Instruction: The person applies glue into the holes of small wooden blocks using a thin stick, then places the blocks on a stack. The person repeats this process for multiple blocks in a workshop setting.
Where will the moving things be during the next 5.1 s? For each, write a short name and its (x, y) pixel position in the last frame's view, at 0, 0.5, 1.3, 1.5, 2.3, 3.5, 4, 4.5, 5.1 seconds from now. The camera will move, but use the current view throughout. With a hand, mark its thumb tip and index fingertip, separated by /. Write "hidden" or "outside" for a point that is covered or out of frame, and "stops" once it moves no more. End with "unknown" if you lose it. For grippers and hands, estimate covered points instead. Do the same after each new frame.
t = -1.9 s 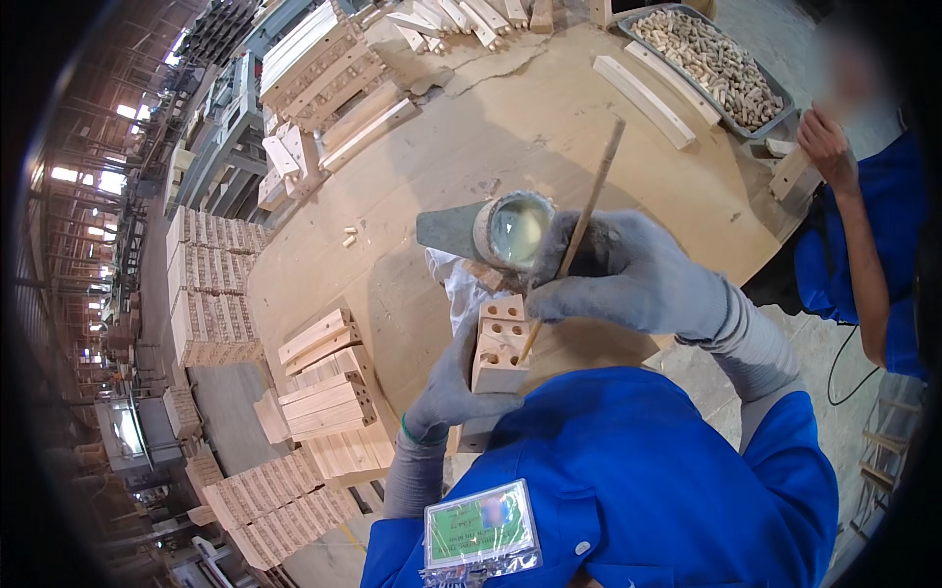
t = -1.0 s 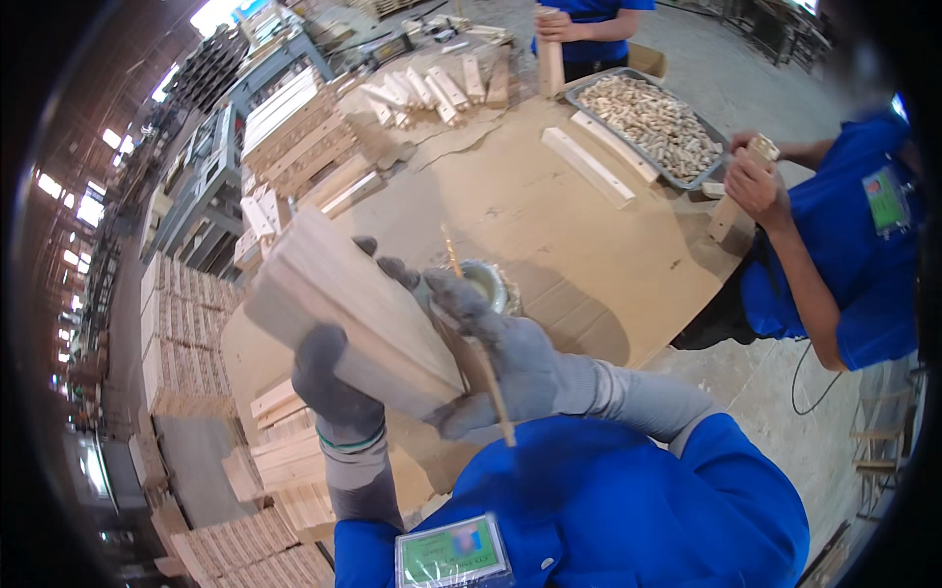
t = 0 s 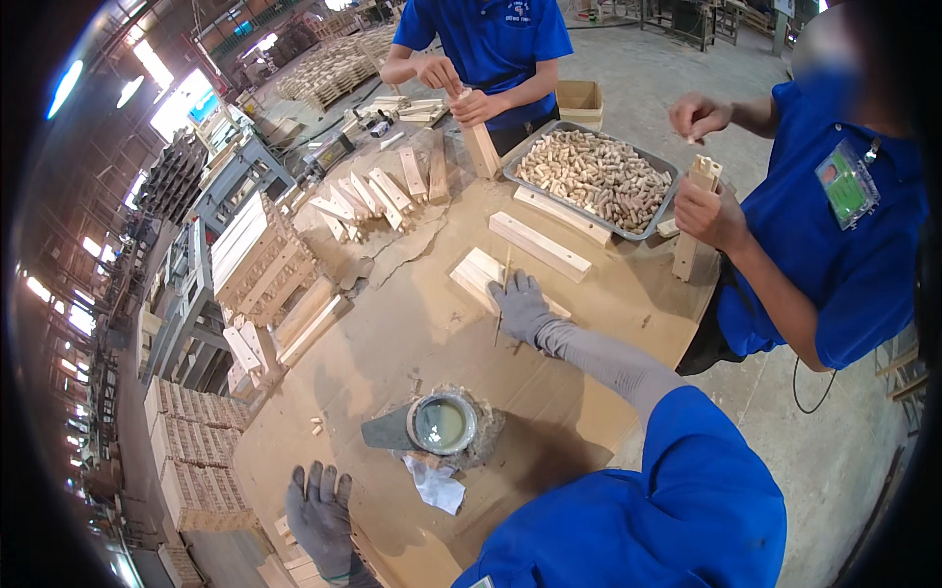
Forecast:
thin wooden glue stick: (502, 297) (532, 333) (581, 391) (580, 394) (394, 559) (465, 556) (406, 554) outside (435, 575)
bundle of drilled wooden blocks: (503, 291) (528, 243) stops
bundle of drilled wooden blocks: (328, 567) (328, 567) (328, 567) (328, 567) (337, 564) (362, 566) (350, 576) outside (410, 584)
left hand: (287, 486)/(300, 469) (371, 534)/(365, 518) (447, 522)/(400, 491) (404, 558)/(356, 524) (301, 572)/(298, 562) (383, 564)/(344, 532) (374, 581)/(313, 550) outside/(323, 545) (458, 579)/(412, 555)
right hand: (502, 310)/(495, 282) (546, 340)/(535, 319) (591, 395)/(576, 381) (589, 402)/(578, 382) (389, 564)/(364, 519) (460, 560)/(438, 527) (407, 582)/(390, 559) outside outside/(406, 554)

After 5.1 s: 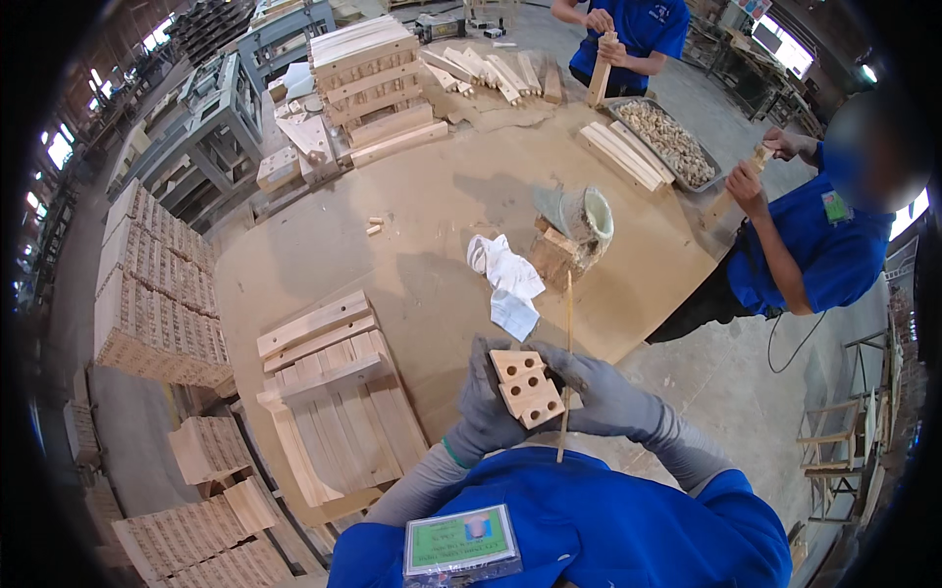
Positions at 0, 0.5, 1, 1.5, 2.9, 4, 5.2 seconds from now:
thin wooden glue stick: (567, 367) (617, 333) (634, 209) (652, 254) (663, 173) (654, 175) (662, 167)
bundle of drilled wooden blocks: (525, 388) (569, 353) (532, 345) (510, 331) (607, 288) (601, 290) (595, 288)
left hand: (549, 404)/(527, 352) (569, 371)/(525, 332) (568, 365)/(555, 346) (551, 371)/(534, 335) (615, 340)/(561, 256) (616, 340)/(557, 264) (614, 339)/(548, 263)
right hand: (542, 427)/(531, 342) (604, 386)/(586, 317) (619, 215)/(617, 205) (635, 254)/(636, 244) (645, 194)/(642, 191) (646, 195)/(637, 206) (654, 178)/(639, 187)

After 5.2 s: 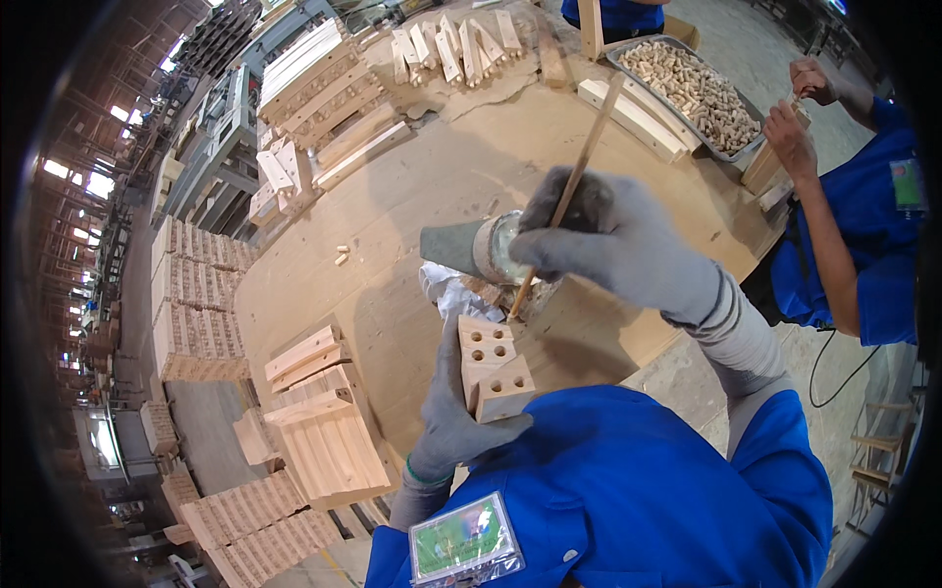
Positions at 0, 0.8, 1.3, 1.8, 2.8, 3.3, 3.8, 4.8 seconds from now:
thin wooden glue stick: (565, 198) (625, 280) (610, 239) (546, 232) (532, 248) (551, 257) (545, 251) hidden
bundle of drilled wooden blocks: (492, 367) (478, 367) (492, 358) (498, 364) (492, 364) (486, 363) (484, 365) (421, 299)
left hand: (526, 420)/(457, 321) (515, 415)/(449, 325) (524, 407)/(456, 315) (529, 414)/(462, 320) (525, 412)/(457, 318) (522, 413)/(453, 321) (521, 412)/(452, 323) (427, 349)/(421, 288)
right hand: (524, 240)/(527, 238) (589, 292)/(594, 279) (588, 245)/(593, 239) (512, 294)/(524, 282) (493, 313)/(506, 307) (517, 303)/(524, 280) (518, 323)/(519, 303) (415, 285)/(376, 266)

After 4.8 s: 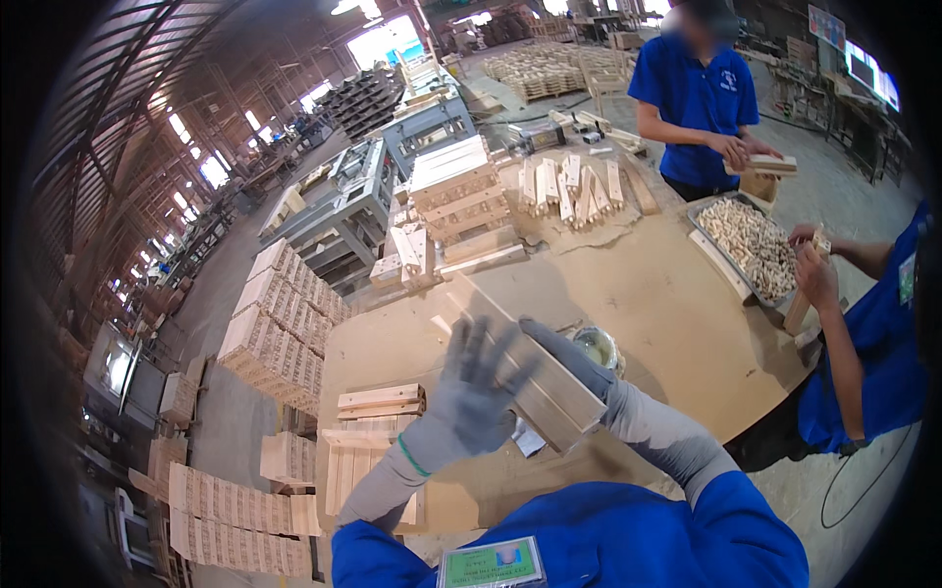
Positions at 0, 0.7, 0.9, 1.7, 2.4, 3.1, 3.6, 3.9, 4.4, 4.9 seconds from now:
thin wooden glue stick: hidden (603, 336) (666, 345) (659, 390) (650, 366) (623, 334) (610, 336) (611, 332) (659, 340) (654, 386)
bundle of drilled wooden blocks: (523, 360) (486, 386) (492, 414) (519, 426) (552, 432) (560, 439) (563, 441) (563, 440) (554, 435) (551, 432)
left hand: (516, 395)/(533, 343) (516, 419)/(450, 365) (517, 445)/(461, 389) (531, 460)/(494, 394) (552, 470)/(532, 394) (559, 479)/(542, 398) (560, 482)/(546, 399) (560, 483)/(547, 401) (552, 476)/(537, 398) (550, 470)/(534, 396)
right hand: (526, 346)/(496, 333) (624, 345)/(612, 323) (647, 348)/(645, 342) (635, 393)/(638, 384) (636, 369)/(645, 359) (589, 357)/(598, 356) (583, 354)/(588, 348) (580, 353)/(586, 347) (634, 346)/(637, 345) (627, 391)/(636, 381)

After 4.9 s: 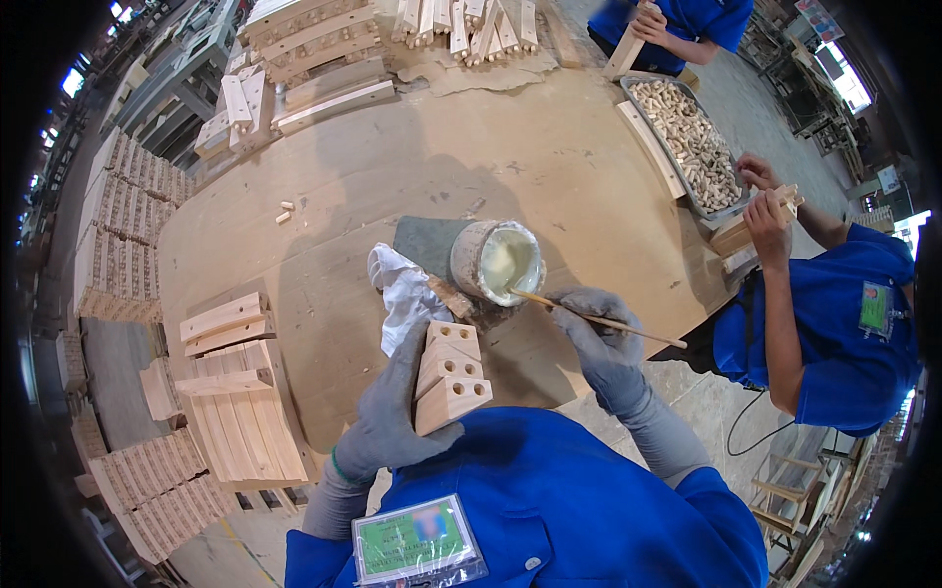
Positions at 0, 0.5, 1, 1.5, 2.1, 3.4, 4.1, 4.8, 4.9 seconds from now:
thin wooden glue stick: (596, 319) (616, 296) (602, 314) (607, 302) (591, 295) (600, 328) (589, 318) (568, 322) (570, 310)
bundle of drilled wooden blocks: (450, 376) (462, 374) (464, 383) (463, 384) (469, 383) (453, 369) (455, 376) (448, 380) (446, 379)
left hand: (457, 430)/(419, 321) (465, 426)/(430, 321) (468, 436)/(427, 327) (465, 434)/(427, 327) (473, 437)/(440, 328) (459, 425)/(420, 318) (459, 428)/(423, 318) (454, 429)/(414, 326) (453, 428)/(414, 325)
right hand: (556, 320)/(569, 307) (591, 300)/(592, 286) (543, 347)/(542, 325) (561, 323)/(563, 296) (517, 354)/(519, 316) (571, 330)/(580, 315) (531, 361)/(540, 343) (536, 346)/(529, 337) (524, 356)/(524, 343)

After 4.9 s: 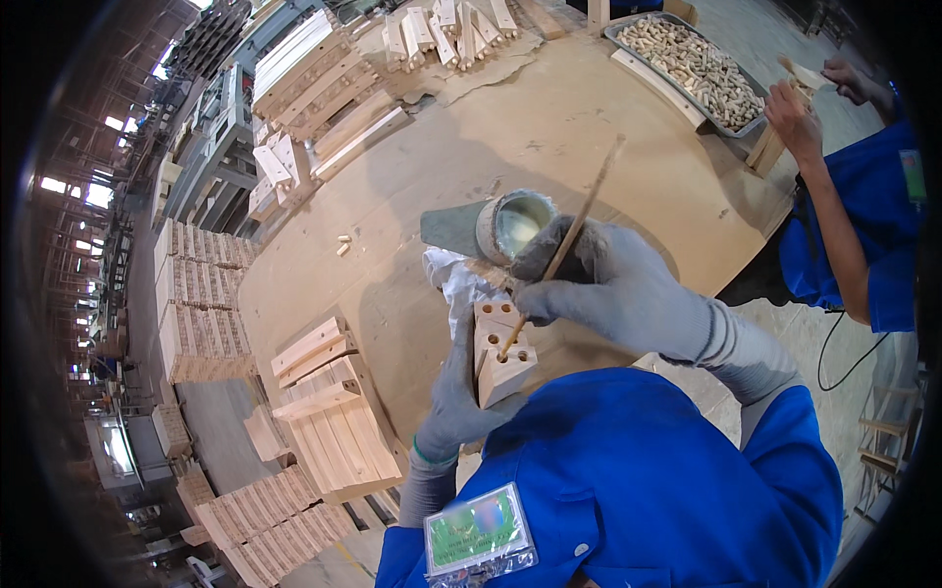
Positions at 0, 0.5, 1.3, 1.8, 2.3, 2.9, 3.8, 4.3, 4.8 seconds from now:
thin wooden glue stick: (564, 247) (548, 251) (580, 236) (595, 247) (585, 219) (528, 241) hidden hidden (616, 112)
bundle of drilled wooden blocks: (502, 351) (503, 356) (506, 360) (505, 363) (509, 371) (421, 355) (490, 150) (601, 120) (589, 120)
left hand: (518, 398)/(463, 307) (519, 398)/(468, 312) (517, 397)/(462, 311) (517, 401)/(459, 315) (518, 405)/(469, 317) (449, 389)/(404, 318) (431, 87)/(454, 92) (515, 124)/(549, 112) (373, 249)/(400, 206)
right hand: (527, 297)/(534, 289) (521, 325)/(523, 302) (538, 304)/(537, 276) (559, 301)/(554, 279) (551, 279)/(543, 254) (540, 301)/(518, 257) (491, 150)/(469, 151) (609, 123)/(599, 112) (600, 113)/(601, 104)

